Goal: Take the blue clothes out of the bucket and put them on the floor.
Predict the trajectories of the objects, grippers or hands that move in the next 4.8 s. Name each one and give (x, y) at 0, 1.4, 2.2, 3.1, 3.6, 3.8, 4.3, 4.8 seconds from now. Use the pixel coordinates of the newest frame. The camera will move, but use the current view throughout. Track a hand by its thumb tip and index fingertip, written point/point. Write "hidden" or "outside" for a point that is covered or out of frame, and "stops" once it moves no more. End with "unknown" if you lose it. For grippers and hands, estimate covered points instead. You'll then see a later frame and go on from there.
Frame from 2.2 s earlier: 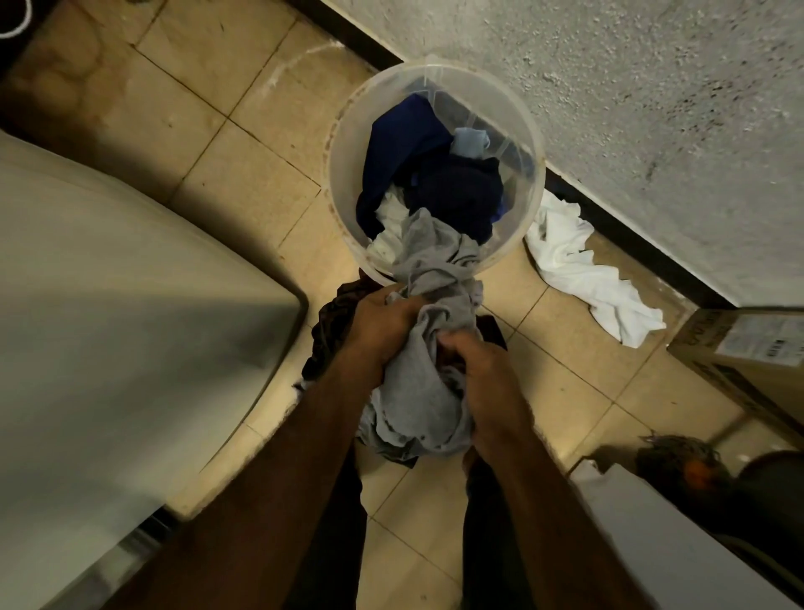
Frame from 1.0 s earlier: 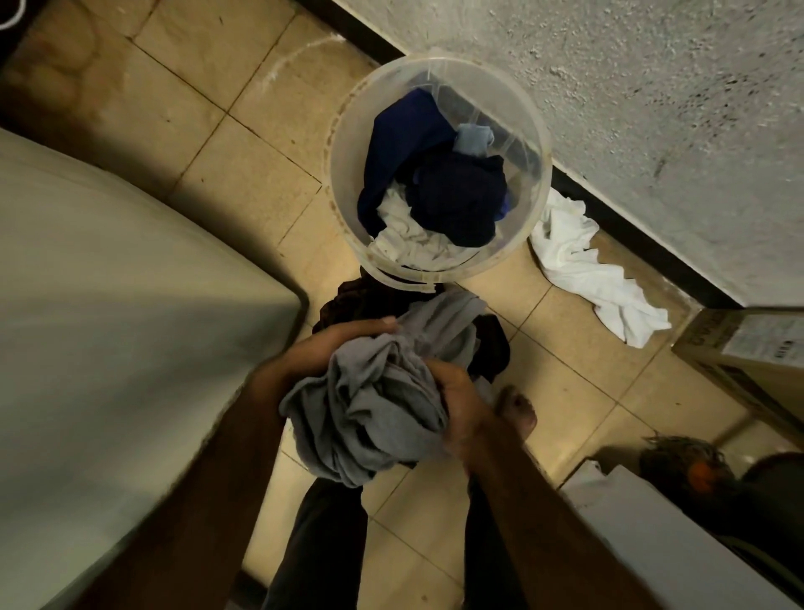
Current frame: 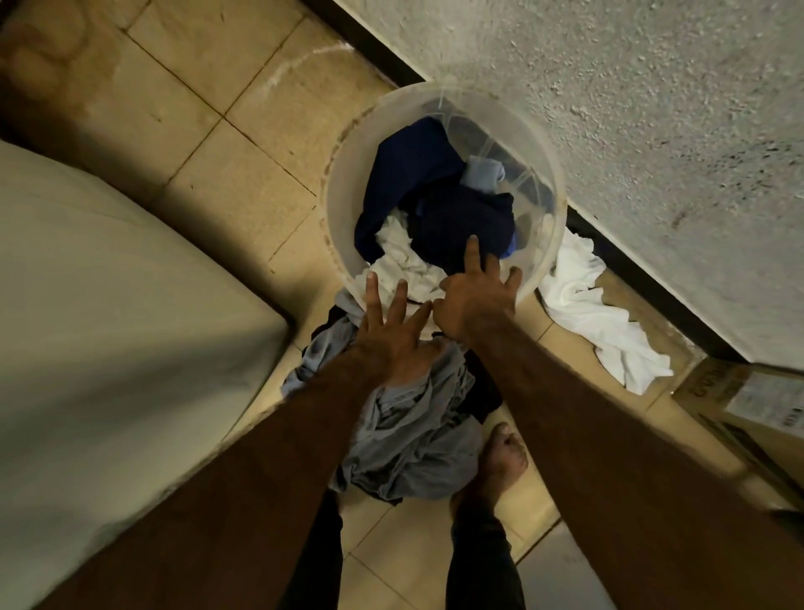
blue color-block garment: (462, 220) (436, 265) (424, 356) (392, 387) (386, 410) stops
navy blue curtain: (404, 170) (404, 170) (404, 170) (404, 170) (404, 170) (404, 170) (404, 170) (394, 194)
left hand: (445, 345)/(430, 301) (400, 287)/(410, 276) (367, 311)/(399, 323) (396, 382)/(391, 374) (390, 357)/(383, 336) (411, 325)/(408, 309) (419, 333)/(415, 301) (419, 335)/(414, 307)
right hand: (435, 310)/(445, 291) (492, 294)/(497, 301) (449, 365)/(436, 360) (412, 354)/(451, 325) (425, 379)/(420, 379) (435, 335)/(434, 330) (404, 252)/(408, 217) (417, 195)/(421, 198)

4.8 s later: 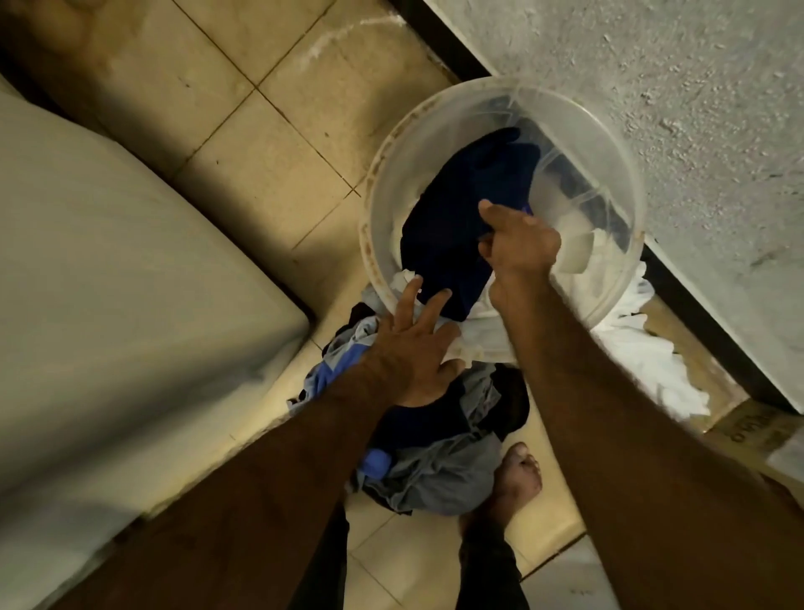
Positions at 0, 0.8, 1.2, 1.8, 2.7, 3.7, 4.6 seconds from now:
navy blue curtain: (462, 214) (475, 315) (469, 366) (467, 344) (449, 388) (449, 415) (460, 439)
left hand: (459, 362)/(454, 327) (450, 300)/(448, 312) (419, 330)/(426, 313) (457, 422)/(470, 436) (402, 378)/(416, 366) (475, 345)/(466, 341) (469, 508)/(462, 540)
right hand: (476, 208)/(482, 212) (484, 401)/(498, 444) (499, 356)/(482, 386) (440, 339)/(514, 281) (440, 498)/(434, 505) (455, 443)/(450, 473) (474, 367)/(492, 342)

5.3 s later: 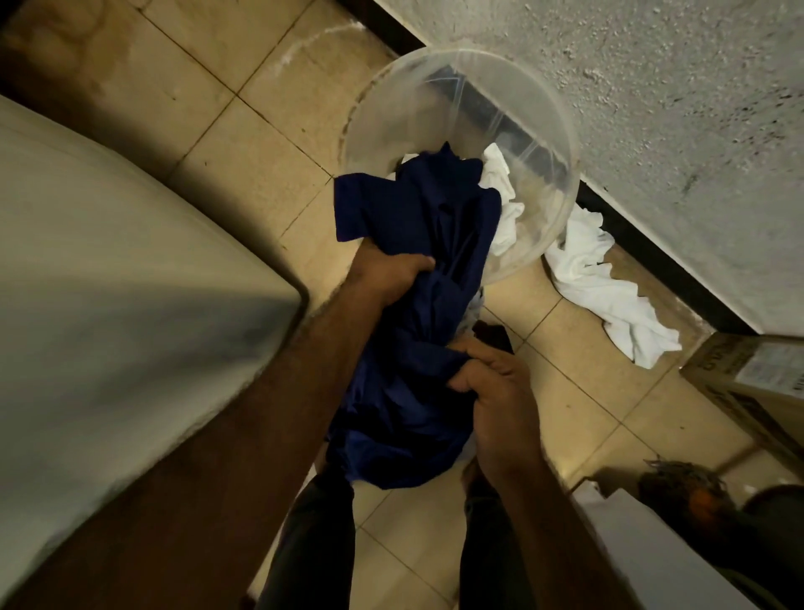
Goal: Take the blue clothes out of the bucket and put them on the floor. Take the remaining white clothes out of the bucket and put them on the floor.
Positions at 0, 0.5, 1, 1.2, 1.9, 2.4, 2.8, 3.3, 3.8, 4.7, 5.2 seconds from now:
navy blue curtain: (417, 321) (416, 326) (409, 342) (408, 343) (417, 375) (405, 391) stops
white garment: (501, 199) (501, 199) (501, 199) (501, 199) (501, 199) (501, 199) (501, 199) (451, 186) (462, 196) hidden hidden
left hand: (429, 255)/(389, 246) (396, 304)/(404, 315) (358, 302)/(389, 309) (348, 284)/(386, 271) (413, 357)/(407, 365) (434, 286)/(425, 268) (438, 301)/(418, 255) (427, 335)/(415, 268) (428, 320)/(416, 259) unknown
right hand: (447, 378)/(430, 370) (411, 237)/(465, 236) (447, 301)/(443, 303) (454, 344)/(465, 341) (408, 401)/(390, 421) (437, 309)/(454, 286) (453, 277)/(458, 267) (438, 269)/(449, 249) (454, 247)/(478, 242) unknown

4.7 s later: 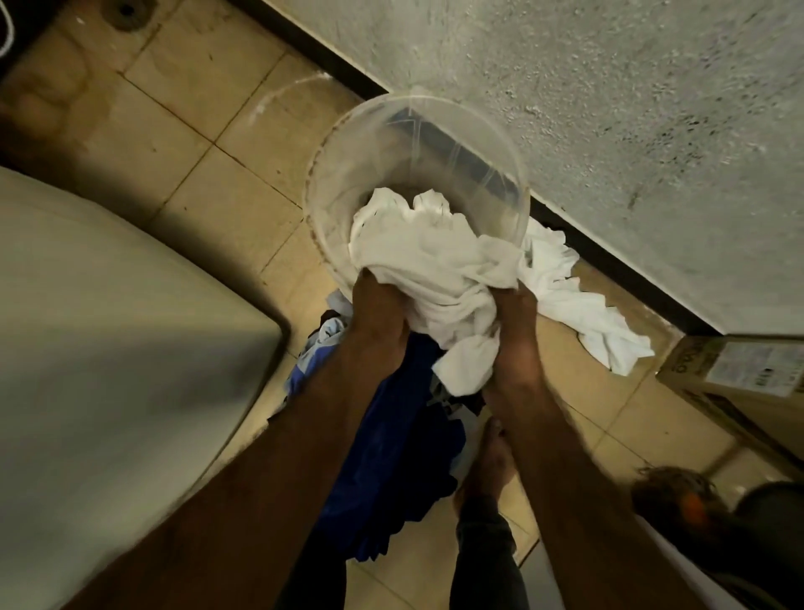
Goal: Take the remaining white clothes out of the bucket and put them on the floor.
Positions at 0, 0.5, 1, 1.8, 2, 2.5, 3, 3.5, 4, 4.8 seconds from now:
white garment: hidden hidden (602, 302) (585, 271) stops
white garment: (383, 216) (383, 216) (383, 216) (383, 216) (383, 216) (383, 216) (397, 232) (421, 260) (432, 258) (484, 292)

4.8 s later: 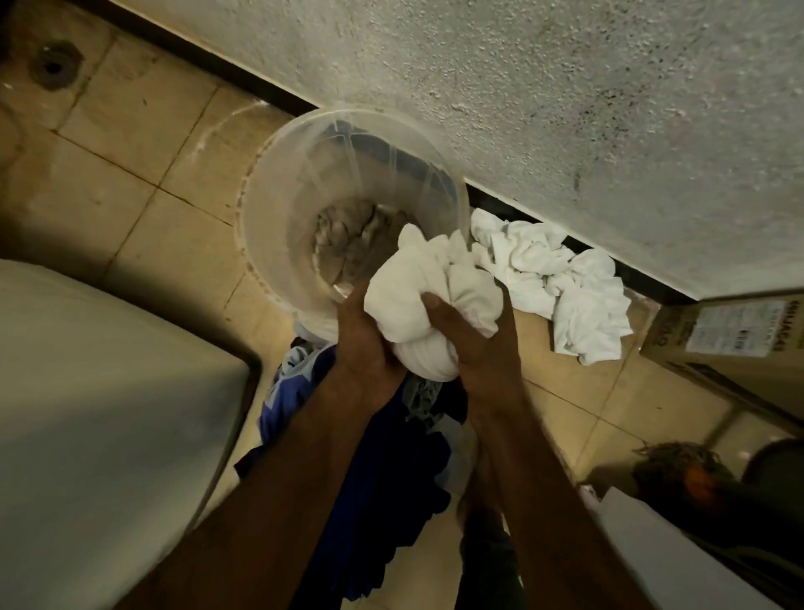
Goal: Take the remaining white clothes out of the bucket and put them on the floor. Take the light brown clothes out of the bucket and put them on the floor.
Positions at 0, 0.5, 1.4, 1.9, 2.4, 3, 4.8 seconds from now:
white garment: (431, 299) (547, 287) (493, 300) stops
light brown garment: (356, 239) (356, 239) (356, 239) (361, 243) (366, 247) (360, 267) (328, 424)
left hand: (387, 281)/(426, 268) (543, 267)/(537, 273) (332, 293)/(316, 313) (327, 307)/(308, 317) (330, 309)/(309, 314) (329, 302)/(312, 313) (279, 463)/(285, 443)
right hand: (427, 297)/(447, 270) (596, 277)/(596, 275) (378, 254)/(379, 258) unknown

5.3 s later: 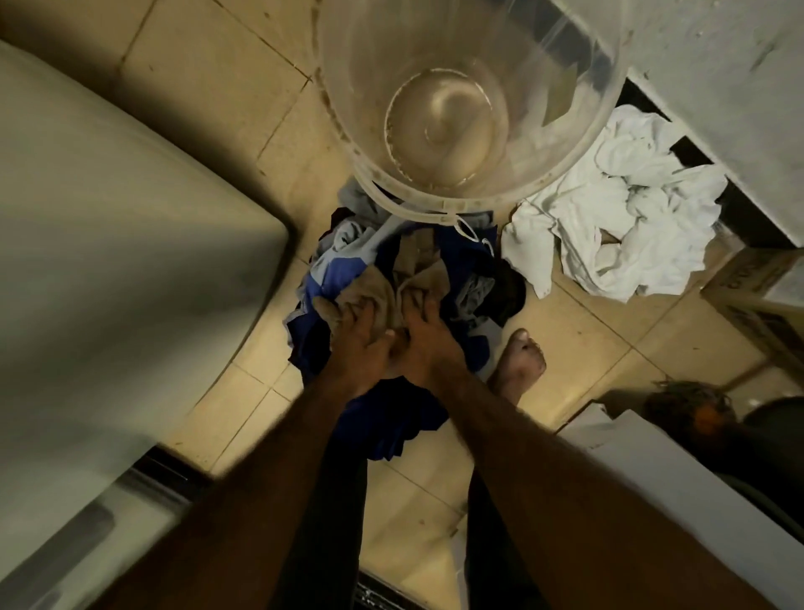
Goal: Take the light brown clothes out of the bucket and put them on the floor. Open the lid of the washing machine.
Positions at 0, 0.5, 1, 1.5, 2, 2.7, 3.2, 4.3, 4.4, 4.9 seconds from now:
left hand: (388, 328)/(367, 299) (366, 300)/(371, 299) unknown
right hand: (388, 333)/(409, 291) (400, 291)/(406, 294) unknown

